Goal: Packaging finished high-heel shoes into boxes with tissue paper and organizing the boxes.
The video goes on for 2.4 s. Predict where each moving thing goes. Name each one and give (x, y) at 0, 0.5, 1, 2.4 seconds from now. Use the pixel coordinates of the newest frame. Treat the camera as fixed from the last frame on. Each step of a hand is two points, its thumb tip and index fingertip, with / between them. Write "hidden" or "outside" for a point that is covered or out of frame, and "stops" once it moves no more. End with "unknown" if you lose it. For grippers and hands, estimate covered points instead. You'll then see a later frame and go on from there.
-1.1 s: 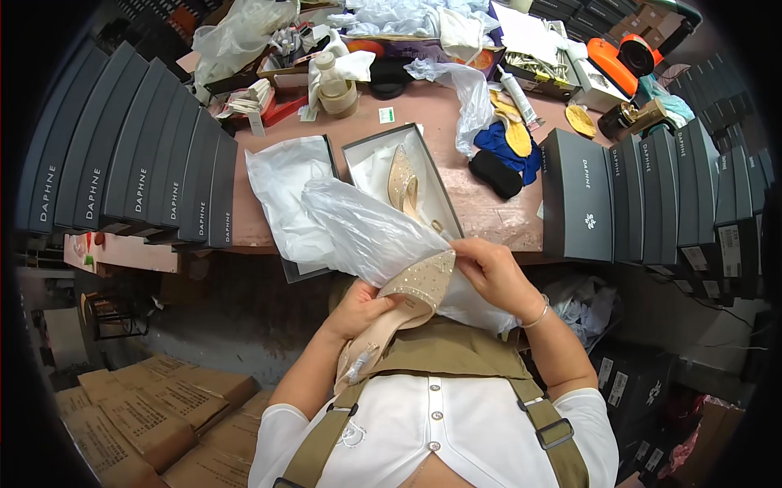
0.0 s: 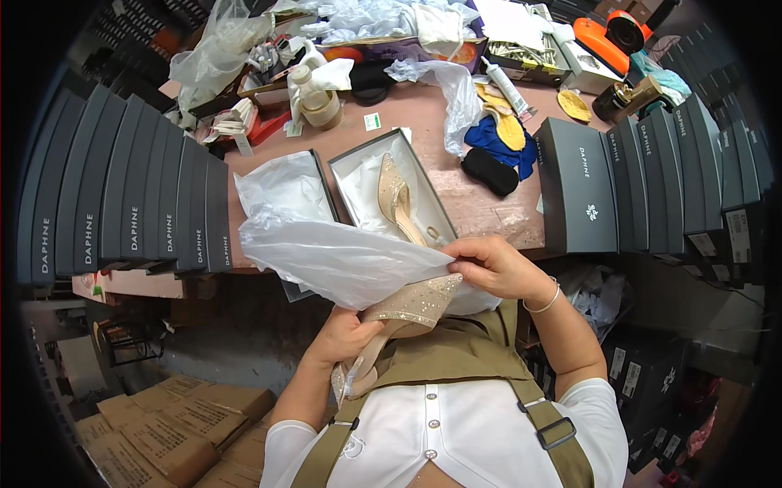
beige sparkly high-heel shoe: (390, 325) (380, 333) (364, 327) (376, 324)
translucent white plastic shoe bag: (348, 260) (337, 305) (336, 274) (391, 250)
left hand: (375, 320)/(384, 282) (375, 331)/(383, 299) (360, 314)/(366, 278) (384, 274)/(370, 234)
right hand: (457, 268)/(437, 259) (444, 291)/(427, 283) (432, 278)/(416, 266) (430, 271)/(410, 248)

